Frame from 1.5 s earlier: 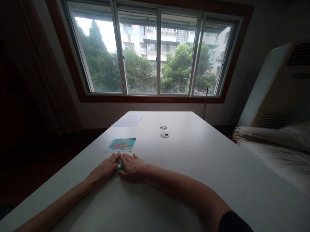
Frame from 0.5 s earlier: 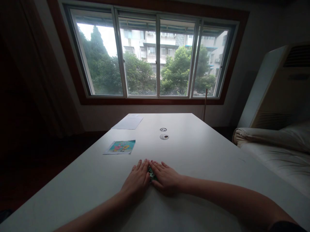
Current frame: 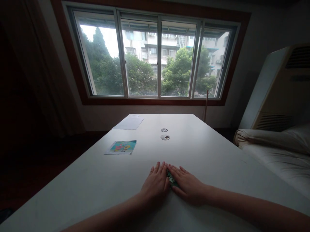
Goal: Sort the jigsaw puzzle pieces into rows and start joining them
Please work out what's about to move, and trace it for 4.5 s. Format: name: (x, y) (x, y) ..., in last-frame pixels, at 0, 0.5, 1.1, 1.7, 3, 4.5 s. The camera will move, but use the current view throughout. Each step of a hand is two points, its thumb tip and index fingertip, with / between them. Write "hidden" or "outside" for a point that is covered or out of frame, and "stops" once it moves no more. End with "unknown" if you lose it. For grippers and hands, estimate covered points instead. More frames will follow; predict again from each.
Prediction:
colorful puzzle picture card: (122, 148) (122, 148) (121, 147) (140, 147) (146, 148) (147, 148)
left hand: (168, 179)/(168, 165) (171, 179)/(170, 166) (142, 153)/(140, 147) (150, 159)/(150, 154) (155, 163)/(153, 155) (155, 164)/(154, 155)
right hand: (173, 190)/(167, 168) (176, 192)/(170, 169) (177, 191)/(171, 169) (181, 175)/(175, 163) (162, 157)/(158, 156) (174, 168)/(173, 166)

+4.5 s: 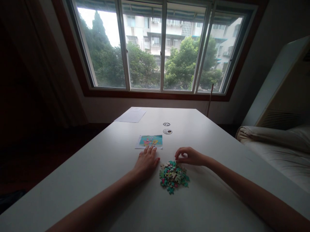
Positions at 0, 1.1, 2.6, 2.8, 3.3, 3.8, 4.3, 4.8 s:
teal jigsaw piece: (177, 160) (174, 153) (174, 155) (174, 153) (171, 153) (174, 155) (174, 153) (176, 147)
left hand: (158, 158)/(157, 149) (172, 154)/(171, 155) (173, 155)/(172, 155) (171, 153)/(171, 153) (170, 152)/(169, 152) (172, 156)/(170, 156) (171, 153)/(170, 155) (169, 152)/(169, 154)
right hand: (178, 162)/(176, 160) (178, 154)/(176, 152) (177, 156)/(176, 155) (177, 154)/(176, 153) (176, 155)/(176, 155) (175, 157)/(174, 157) (177, 153)/(177, 154) (180, 147)/(179, 150)

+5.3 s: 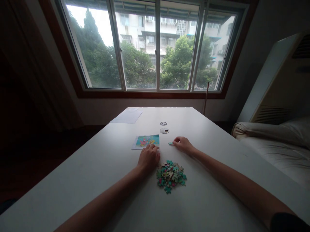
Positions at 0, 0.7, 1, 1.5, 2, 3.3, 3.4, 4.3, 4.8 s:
teal jigsaw piece: (171, 144) (164, 137) stops
green jigsaw piece: hidden hidden hidden hidden (175, 163) (172, 155) (172, 154) (173, 149) (166, 151)
left hand: (159, 153)/(159, 149) (159, 153)/(159, 151) (159, 153)/(159, 151) (159, 153)/(161, 152) (165, 159)/(168, 161) (171, 155)/(170, 156) (170, 154)/(169, 155) (163, 149)/(165, 149) (158, 151)/(161, 150)
right hand: (173, 142)/(174, 143) (166, 137)/(164, 137) (165, 136)/(164, 136) (170, 139)/(168, 137) (177, 166)/(174, 162) (175, 154)/(176, 156) (175, 155)/(176, 154) (176, 151)/(176, 151) (168, 150)/(168, 150)

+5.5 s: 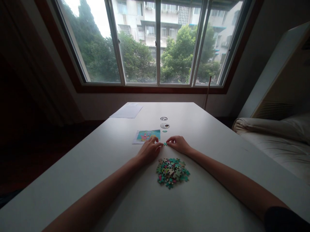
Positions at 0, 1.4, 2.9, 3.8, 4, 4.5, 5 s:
green patterned jigsaw piece: hidden (185, 164) (172, 146) (171, 145) (172, 145) (174, 141) (166, 134)
left hand: (159, 147)/(164, 145) (164, 152)/(169, 153) (173, 151)/(172, 152) (169, 146)/(168, 149) (169, 145)/(169, 148) (163, 145)/(162, 148) (162, 145)/(162, 148)
right hand: (167, 143)/(166, 143) (188, 169)/(183, 163) (174, 147)/(173, 146) (174, 150)/(173, 142) (174, 149)/(174, 143) (176, 145)/(176, 140) (166, 135)/(166, 133)

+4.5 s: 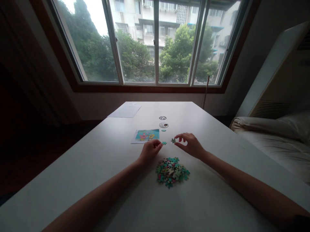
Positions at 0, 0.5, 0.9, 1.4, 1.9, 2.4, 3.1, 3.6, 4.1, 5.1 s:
green patterned jigsaw piece: (173, 140) (165, 134) stops
green jigsaw piece: hidden hidden hidden hidden hidden hidden (169, 148) (174, 142) (172, 144) (169, 143)
left hand: (162, 144)/(161, 148) (161, 144)/(161, 148) (162, 144)/(161, 147) (162, 144)/(161, 147) (162, 144)/(162, 147) (170, 156)/(173, 157) (167, 147)/(166, 150) (164, 146)/(164, 148) (160, 146)/(161, 148) (161, 148)/(164, 144)
right hand: (176, 144)/(175, 139) (165, 134)/(166, 132) (164, 133)/(164, 133) (163, 133)/(164, 132) (173, 151)/(170, 149) (178, 155)/(178, 153) (173, 148)/(173, 151) (177, 142)/(176, 145) (175, 144)/(176, 147) (171, 143)/(170, 142)

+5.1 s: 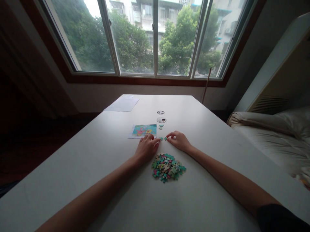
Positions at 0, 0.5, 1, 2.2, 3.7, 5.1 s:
green jigsaw piece: hidden hidden hidden (170, 148) (174, 140) (172, 139)
left hand: (158, 143)/(161, 140) (158, 144)/(161, 141) (157, 144)/(161, 141) (168, 150)/(168, 152) (162, 143)/(161, 146) (163, 146)/(163, 149)
right hand: (168, 139)/(167, 138) (168, 140)/(167, 139) (169, 138)/(167, 137) (172, 149)/(173, 148) (177, 140)/(176, 140) (172, 154)/(169, 154)

